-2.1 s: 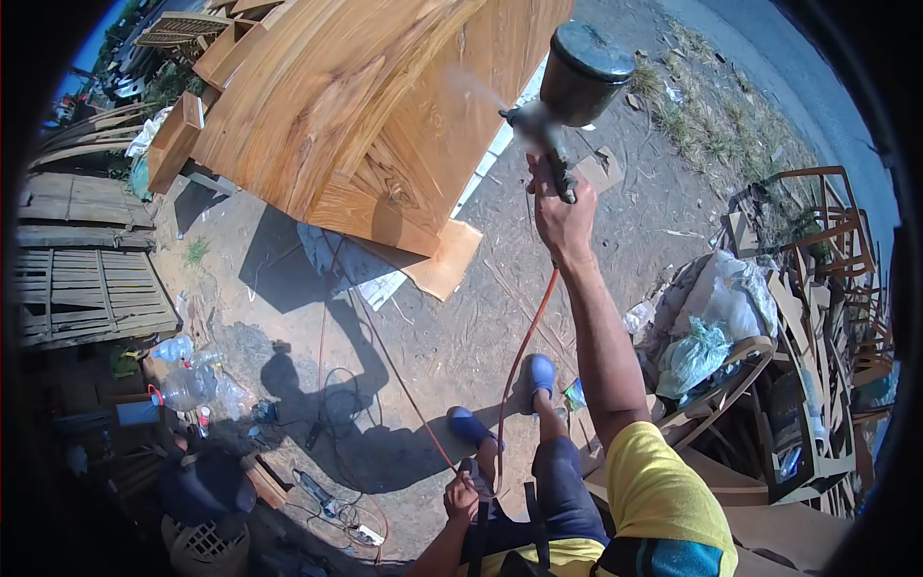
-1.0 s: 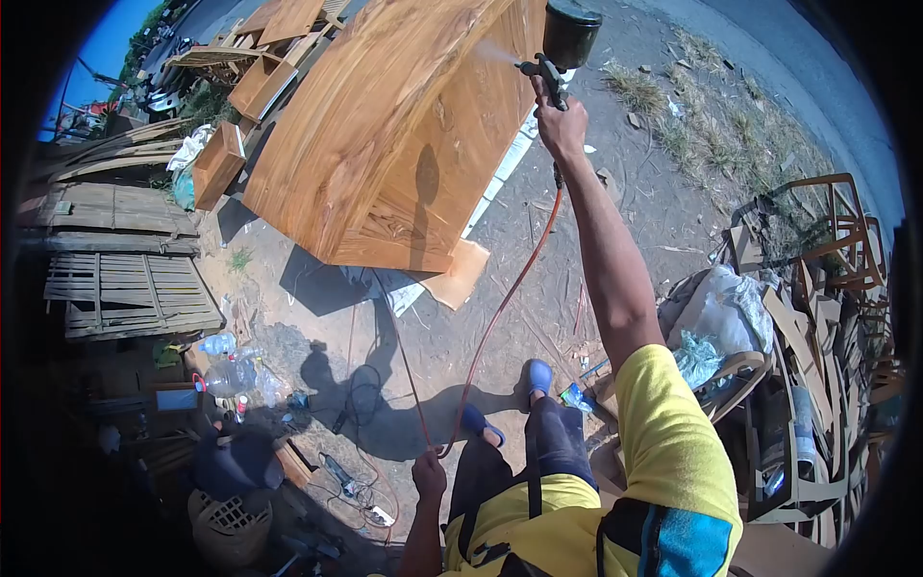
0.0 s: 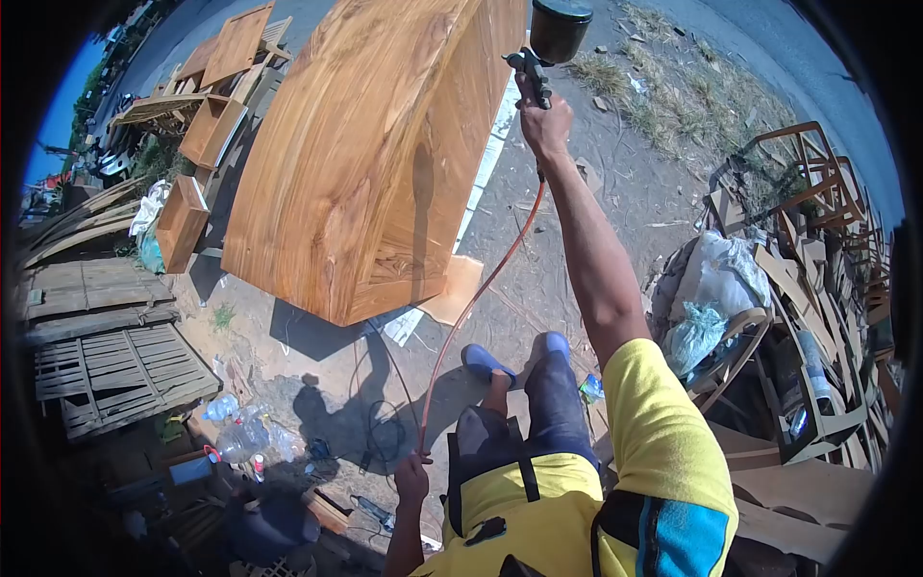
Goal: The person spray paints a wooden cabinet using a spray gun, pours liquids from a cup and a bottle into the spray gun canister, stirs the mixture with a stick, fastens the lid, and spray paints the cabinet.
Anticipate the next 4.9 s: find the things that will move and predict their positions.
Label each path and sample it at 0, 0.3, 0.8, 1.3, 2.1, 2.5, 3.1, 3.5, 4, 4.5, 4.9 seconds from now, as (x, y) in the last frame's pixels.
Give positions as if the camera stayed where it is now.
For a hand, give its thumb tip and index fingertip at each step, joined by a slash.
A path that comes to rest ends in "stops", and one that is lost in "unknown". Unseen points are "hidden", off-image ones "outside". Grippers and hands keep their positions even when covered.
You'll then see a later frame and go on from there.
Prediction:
spray gun with canister: (547, 49) (535, 96) (524, 141) (529, 91) (507, 171) (522, 139) (508, 187) (509, 193) (520, 173) (504, 203) (497, 212)
red air hose: (464, 310) (467, 313) (478, 308) (476, 310) (457, 331) (450, 328) (449, 342) (458, 354) (459, 345) (454, 363) (453, 367)
left hand: (413, 453)/(427, 458) (423, 445)/(438, 452) (459, 414)/(468, 419) (464, 429)/(463, 432) (483, 415)/(481, 413) (477, 412)/(476, 410) (481, 426)/(479, 424) (491, 432)/(489, 428) stops
right hand: (515, 80)/(526, 98) (514, 117)/(522, 133) (508, 154)/(516, 165) (504, 121)/(507, 130) (492, 182)/(503, 197) (496, 171)/(503, 173) (492, 206)/(500, 219) (495, 217)/(503, 227) (494, 216)/(500, 212) (490, 228)/(501, 237) (487, 236)/(497, 241)

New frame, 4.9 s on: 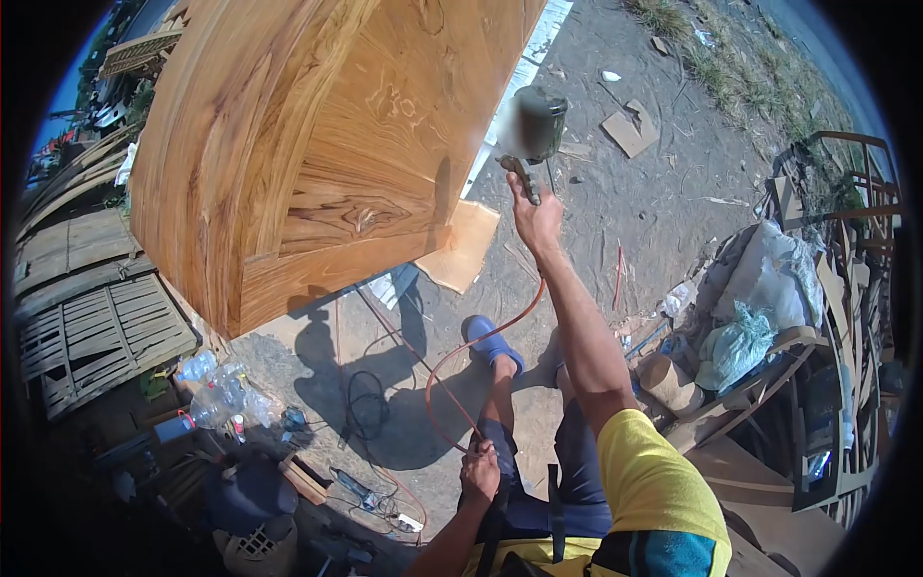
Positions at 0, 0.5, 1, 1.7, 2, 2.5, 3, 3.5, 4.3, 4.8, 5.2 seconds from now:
spray gun with canister: (529, 141) (625, 47) (534, 178) (501, 236) (497, 232) (459, 336) (487, 274) (479, 260) (387, 492) (367, 520) (367, 520)
red air hose: (446, 355) (468, 335) (465, 378) (427, 396) (424, 407) (422, 394) (426, 411) (421, 421) (424, 418) (425, 432) (438, 440)
left hand: (493, 450)/(490, 443) (505, 452)/(501, 445) (500, 473)/(496, 468) (471, 482)/(471, 476) (468, 484)/(468, 479) (464, 481)/(464, 476) (464, 485)/(464, 479) (461, 488)/(460, 483) (412, 498)/(412, 492) (390, 518)/(391, 513) (379, 519)/(378, 508)
right hand: (510, 176)/(526, 186) (558, 137)/(565, 136) (512, 209)/(523, 222) (468, 287)/(478, 285) (474, 264)/(494, 276) (422, 404)/(438, 391) (460, 320)/(477, 318) (466, 288)/(481, 302) (392, 539)/(425, 524) (365, 555)/(420, 506) outside/(466, 515)

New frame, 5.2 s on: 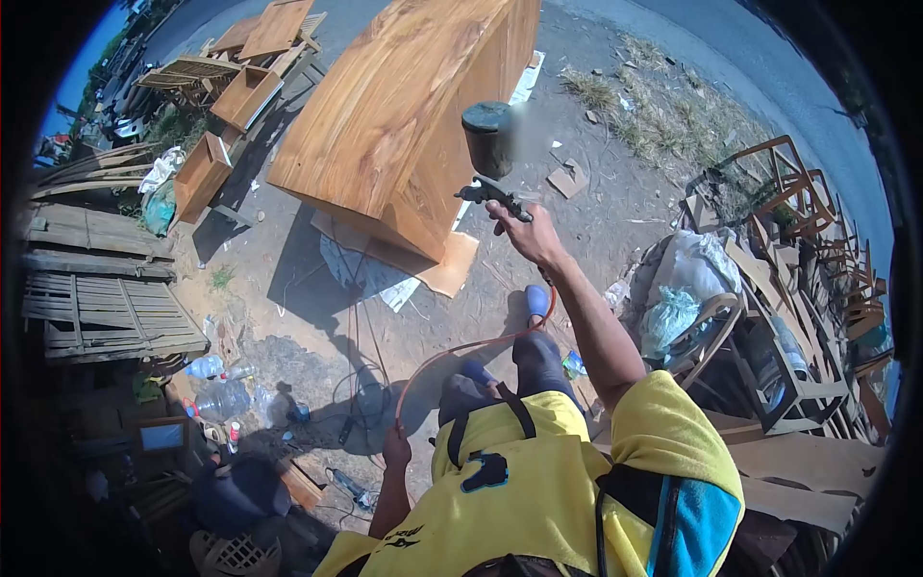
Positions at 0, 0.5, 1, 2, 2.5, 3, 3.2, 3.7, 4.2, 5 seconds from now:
spray gun with canister: (490, 164) (571, 34) (564, 23) (574, 19) (563, 41) (571, 29) outside outside outside (575, 19)
red air hose: (450, 351) (519, 243) (525, 175) (600, 168) (589, 167) (595, 162) (588, 146) (596, 108) (605, 84) (594, 105)
left hand: (402, 425)/(400, 422) (492, 364)/(488, 375) (519, 262)/(519, 275) (635, 215)/(640, 228) (632, 223)/(637, 235) (624, 219)/(628, 231) (621, 204)/(624, 217) (632, 157)/(636, 172) (636, 115)/(638, 127) (626, 124)/(630, 134)
right hand: (489, 206)/(495, 217) (562, 49)/(564, 68) (555, 33)/(558, 49) (579, 35)/(583, 40) (562, 53)/(566, 63) (571, 41)/(576, 50) (588, 12)/(587, 19) outside outside (573, 25)/(576, 34)

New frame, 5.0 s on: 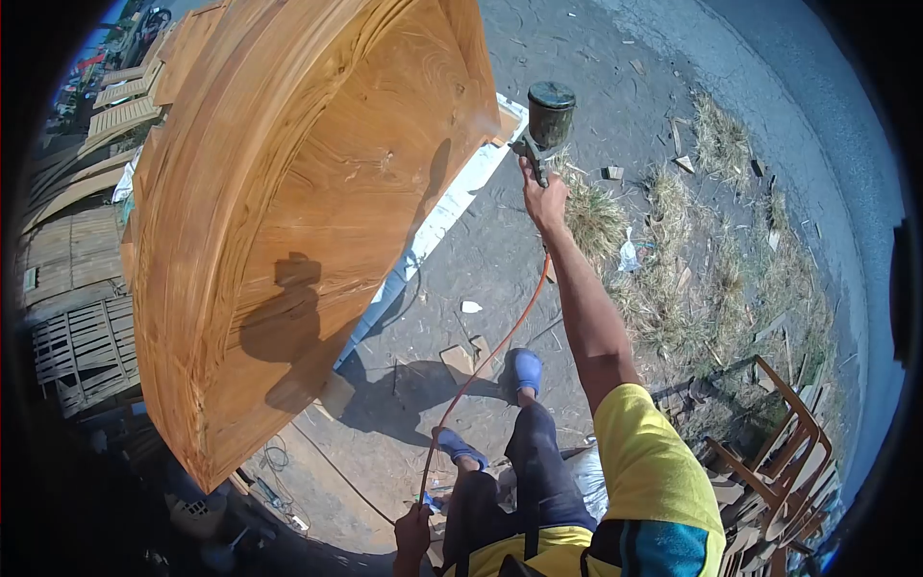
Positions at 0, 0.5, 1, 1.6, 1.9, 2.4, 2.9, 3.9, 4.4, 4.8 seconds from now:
spray gun with canister: (545, 133) (504, 187) (517, 134) (408, 267) (325, 355) (313, 400) (213, 468) (89, 195) hidden hidden
red air hose: (480, 368) (481, 387) (459, 388) (443, 439) (412, 454) (420, 470) (398, 489) (368, 447) (396, 380) (421, 408)
left hand: (425, 507)/(427, 513) (435, 490)/(437, 497) (415, 506)/(417, 508) (396, 530)/(400, 533) (386, 536)/(392, 538) (387, 543)/(393, 544) (378, 548)/(385, 549) (296, 509)/(304, 508) (296, 494)/(304, 490) (305, 496)/(313, 495)
right hand: (522, 162)/(533, 177) (492, 219)/(502, 228) (468, 236)/(493, 232) (397, 341)/(423, 330) (334, 413)/(356, 402) (324, 453)/(350, 429) (250, 512)/(266, 496) (133, 312)/(238, 323) unknown

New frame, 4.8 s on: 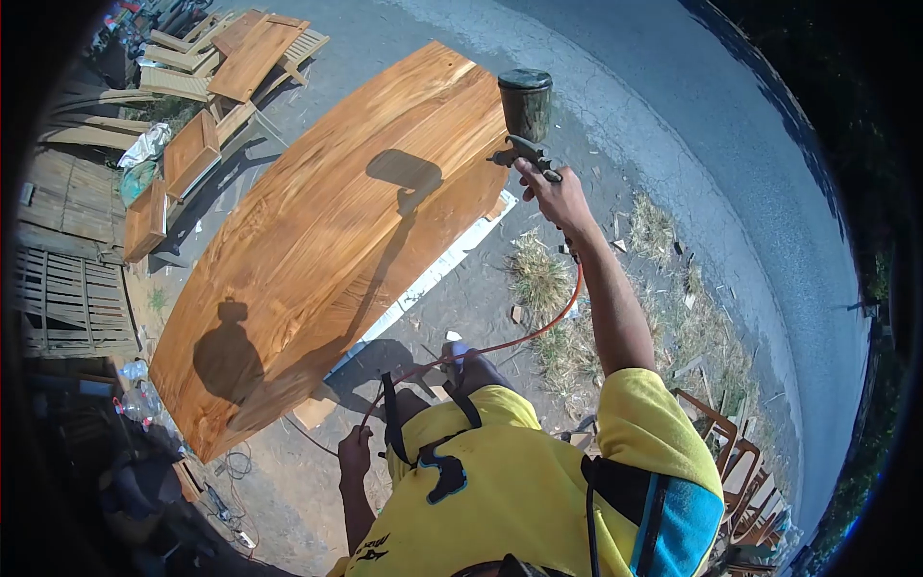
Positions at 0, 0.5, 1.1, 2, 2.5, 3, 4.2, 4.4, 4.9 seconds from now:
spray gun with canister: (525, 130) (536, 111) (288, 381) (186, 465) (232, 318) (192, 354) (169, 496) (157, 478) (96, 407)
red air hose: (470, 353) (467, 346) (392, 450) (312, 484) (324, 451) (305, 453) (211, 494) (196, 473) (146, 393)
left hand: (366, 428)/(368, 432) (370, 438)/(371, 442) (328, 500)/(331, 501) (308, 531)/(313, 531) (266, 501)/(272, 501) (242, 481)/(246, 483) (166, 469)/(169, 470) (155, 444)/(158, 443) (118, 365)/(119, 358)
right hand: (518, 163)/(529, 189) (522, 144)/(539, 163) (301, 422)/(323, 407) (205, 491)/(220, 480) (236, 353)/(268, 356) (199, 386)/(224, 384) (174, 507)/(183, 510) (160, 488)/(167, 489) (98, 412)/(107, 408)

